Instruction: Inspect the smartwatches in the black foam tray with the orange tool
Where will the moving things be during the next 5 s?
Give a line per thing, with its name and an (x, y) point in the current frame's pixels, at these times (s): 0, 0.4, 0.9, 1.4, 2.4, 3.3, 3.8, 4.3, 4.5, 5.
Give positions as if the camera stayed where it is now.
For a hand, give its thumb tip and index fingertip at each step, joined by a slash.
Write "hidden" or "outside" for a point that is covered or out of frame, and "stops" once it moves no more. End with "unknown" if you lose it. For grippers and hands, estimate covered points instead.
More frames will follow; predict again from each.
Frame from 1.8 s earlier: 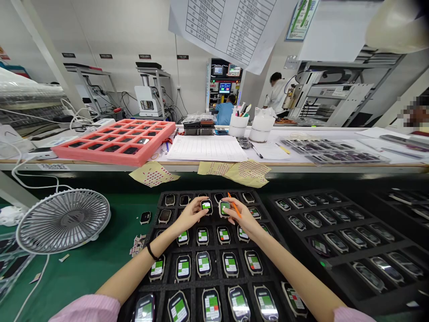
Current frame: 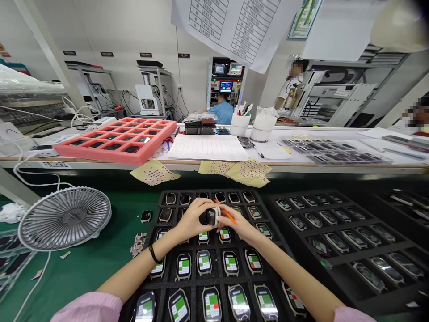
orange stick tool: (229, 216) (233, 219) (233, 219) (235, 213) (251, 216) (251, 215) (249, 216) (245, 209) (232, 213) (235, 210)
left hand: (214, 223)/(219, 210) (219, 231)/(222, 213) (219, 229)/(224, 213) (218, 227)/(221, 209) (217, 224)/(216, 204) (216, 223)/(216, 204) (217, 224)/(216, 204) (217, 222)/(218, 205) (216, 222)/(220, 207) (220, 223)/(219, 206)
right hand: (217, 218)/(211, 207) (221, 224)/(212, 213) (219, 225)/(213, 213) (225, 209)/(216, 201) (250, 203)/(233, 222) (248, 202)/(232, 222) (246, 202)/(231, 223) (233, 205)/(233, 213) (217, 216)/(229, 214) (223, 210)/(234, 212)

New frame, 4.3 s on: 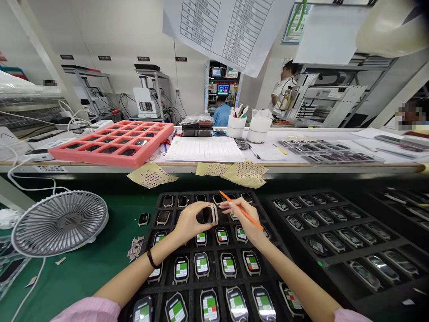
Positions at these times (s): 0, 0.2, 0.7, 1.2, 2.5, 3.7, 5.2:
orange stick tool: (241, 210) (229, 214) (232, 212) (233, 209) (255, 204) (234, 205) (235, 205)
strapless silver smartwatch: (208, 215) (210, 218) (204, 217) (204, 207) hidden hidden hidden
strapless silver smartwatch: hidden hidden hidden hidden (235, 211) (208, 210) (210, 210)
strapless silver smartwatch: (252, 213) (252, 213) (252, 213) (252, 213) (250, 210) (222, 211) (223, 210)
left hand: (214, 224)/(215, 207) (213, 224)/(217, 209) (217, 225)/(216, 208) (206, 215)/(206, 201) (236, 221)/(235, 211) (211, 207)/(210, 202) (212, 210)/(212, 203)
right hand: (230, 207)/(230, 215) (214, 218)/(226, 216) (220, 212)/(231, 214) (222, 209)/(231, 211) (249, 204)/(245, 208) (224, 205)/(219, 204) (225, 208)/(220, 202)

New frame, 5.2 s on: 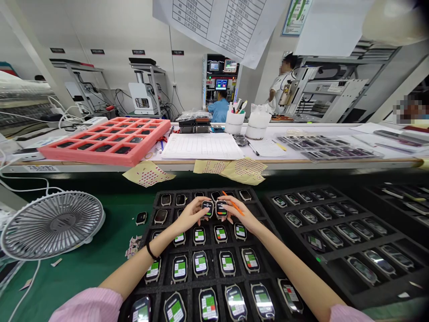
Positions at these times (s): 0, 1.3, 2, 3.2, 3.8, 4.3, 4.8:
right hand: (223, 206)/(218, 200) (220, 212)/(218, 199) (223, 204)/(220, 202) (220, 209)/(217, 201) (221, 208)/(216, 199) (222, 206)/(219, 202) (219, 215)/(218, 202)

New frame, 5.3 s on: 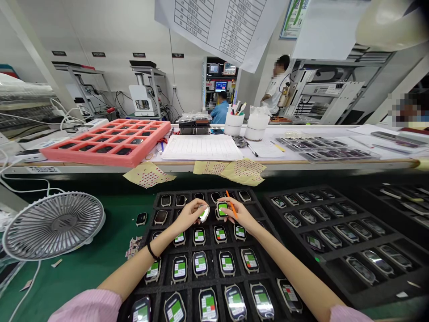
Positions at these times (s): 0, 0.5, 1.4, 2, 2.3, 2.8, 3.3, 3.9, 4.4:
orange stick tool: (232, 205) (232, 204) (233, 204) (235, 203) (235, 203) (225, 210) (229, 218) (227, 220) (240, 208)
strapless silver smartwatch: (204, 214) (208, 207) (203, 210) (204, 206) (204, 206) (211, 213) (210, 222) (210, 223) (204, 214)
strapless silver smartwatch: (222, 209) (220, 207) (225, 209) (225, 208) (225, 208) (218, 211) (217, 218) (218, 220) (211, 213)
left hand: (209, 206)/(207, 207) (209, 211)/(210, 197) (206, 203)/(207, 203) (209, 212)/(208, 199) (211, 215)/(207, 198) (212, 221)/(216, 207) (212, 226)/(218, 211) (211, 228)/(220, 213) (210, 222)/(214, 204)
right hand: (221, 209)/(218, 202) (222, 210)/(217, 197) (221, 208)/(220, 202) (224, 205)/(220, 200) (223, 205)/(220, 200) (214, 212)/(209, 201) (216, 223)/(208, 212) (214, 228)/(208, 213) (239, 200)/(222, 204)

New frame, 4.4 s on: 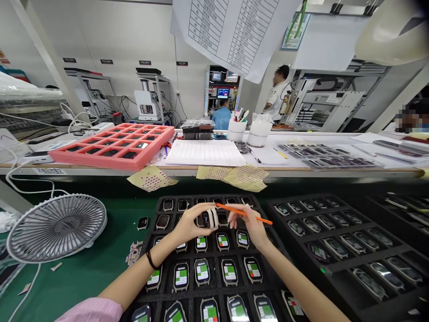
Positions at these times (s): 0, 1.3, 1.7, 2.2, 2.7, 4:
orange stick tool: (244, 214) (249, 222) (249, 222) (249, 225) (248, 225) (233, 218)
right hand: (243, 206)/(225, 209) (249, 210)/(232, 227) (248, 209)/(232, 227) (247, 213)/(231, 232) (245, 211)/(229, 229) (217, 222)/(231, 220)

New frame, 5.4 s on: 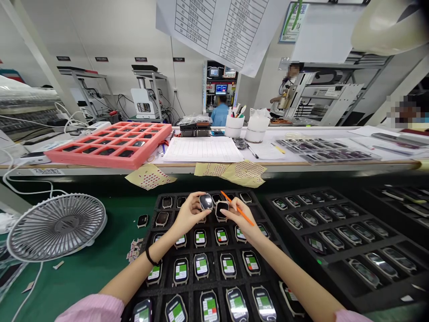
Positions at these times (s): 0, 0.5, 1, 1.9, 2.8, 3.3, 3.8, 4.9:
orange stick tool: (238, 208) (241, 209) (263, 205) (206, 227) (186, 230) (219, 221) (224, 215) (228, 215)
strapless silver smartwatch: (206, 202) (206, 202) (231, 208) (234, 216) (234, 216) (234, 216) hidden hidden
strapless silver smartwatch: (222, 209) (223, 208) (253, 210) (253, 214) stops
strapless silver smartwatch: (158, 238) (158, 238) (158, 238) (158, 238) (161, 239) (163, 238) (164, 238) (184, 218)
strapless silver smartwatch: (180, 240) (180, 240) (180, 240) (180, 240) (171, 242) (202, 228) (210, 224) (213, 220)
left hand: (211, 211)/(207, 195) (208, 208)/(205, 194) (232, 208)/(231, 202) (166, 224)/(164, 217) (162, 252)/(166, 232) (161, 241)/(166, 227) (163, 236)/(164, 230) (182, 214)/(185, 207)
right hand: (223, 210)/(236, 212) (222, 212)/(239, 213) (248, 204)/(261, 209) (194, 228)/(193, 233) (175, 229)/(173, 234) (207, 219)/(203, 219) (214, 214)/(210, 214) (215, 218)/(213, 211)

